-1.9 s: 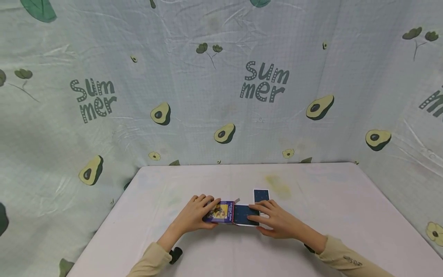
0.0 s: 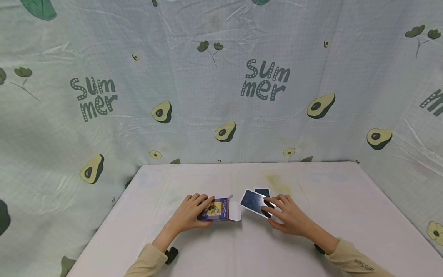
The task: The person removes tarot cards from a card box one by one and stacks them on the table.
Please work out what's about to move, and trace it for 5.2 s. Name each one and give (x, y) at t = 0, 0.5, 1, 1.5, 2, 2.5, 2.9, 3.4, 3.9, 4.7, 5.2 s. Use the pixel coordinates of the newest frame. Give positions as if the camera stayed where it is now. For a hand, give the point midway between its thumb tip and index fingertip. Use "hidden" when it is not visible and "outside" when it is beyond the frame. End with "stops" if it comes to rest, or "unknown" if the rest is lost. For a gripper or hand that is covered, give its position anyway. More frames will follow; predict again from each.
blue-backed tarot card: (263, 192) (263, 192) (263, 192) (263, 192) (263, 192) (263, 192) (256, 202) stops
blue-backed tarot card: (258, 203) (263, 201) (268, 198) (270, 199) (266, 198) (264, 199) stops
right hand: (261, 214) (266, 211) (268, 206) (269, 206) (263, 207) (264, 209) (262, 211) (263, 211) (253, 212) (261, 208) (264, 210)

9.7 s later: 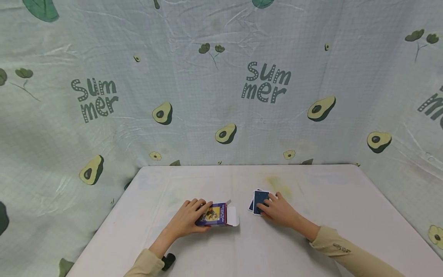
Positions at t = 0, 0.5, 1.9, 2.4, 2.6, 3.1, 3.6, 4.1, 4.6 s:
right hand: (256, 210) (252, 205) (251, 200) (250, 206) (251, 212) (250, 213) (251, 212) (251, 212) (250, 208)

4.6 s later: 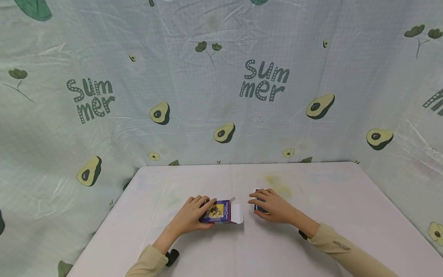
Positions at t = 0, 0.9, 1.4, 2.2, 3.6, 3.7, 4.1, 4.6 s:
right hand: (249, 208) (242, 216) (236, 220) (239, 221) (239, 219) (239, 218) (242, 218) (245, 217)

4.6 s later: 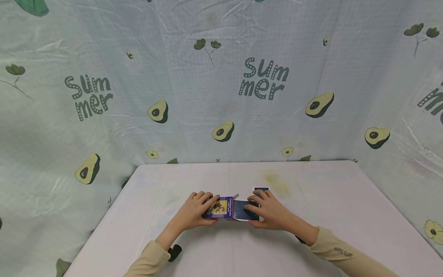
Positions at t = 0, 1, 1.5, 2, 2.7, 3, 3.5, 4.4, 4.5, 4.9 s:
blue-backed tarot card: (244, 210) (244, 214) (245, 214) (249, 209) (263, 193) (263, 193) (264, 197) (263, 201) stops
left hand: (216, 209) (213, 210) (212, 210) (210, 208) stops
right hand: (243, 215) (247, 224) (251, 225) (255, 221) (261, 203) (259, 201) (258, 202) (257, 205) (258, 205) (254, 202)

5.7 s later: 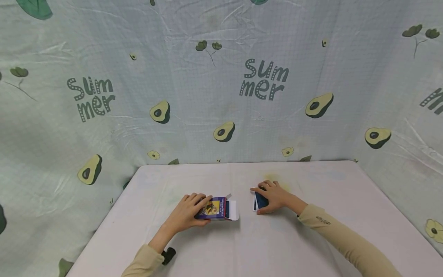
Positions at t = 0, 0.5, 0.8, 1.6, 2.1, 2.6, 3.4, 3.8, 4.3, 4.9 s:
blue-backed tarot card: (228, 209) (228, 209) (228, 209) (231, 207) (235, 207) (236, 207) (240, 209) (242, 209) stops
left hand: (208, 210) (208, 209) (208, 210) (211, 208) (216, 207) stops
right hand: (251, 201) (248, 200) (249, 200) (245, 203) (238, 214) (236, 215) (243, 215) (245, 216) (239, 213) (239, 211)

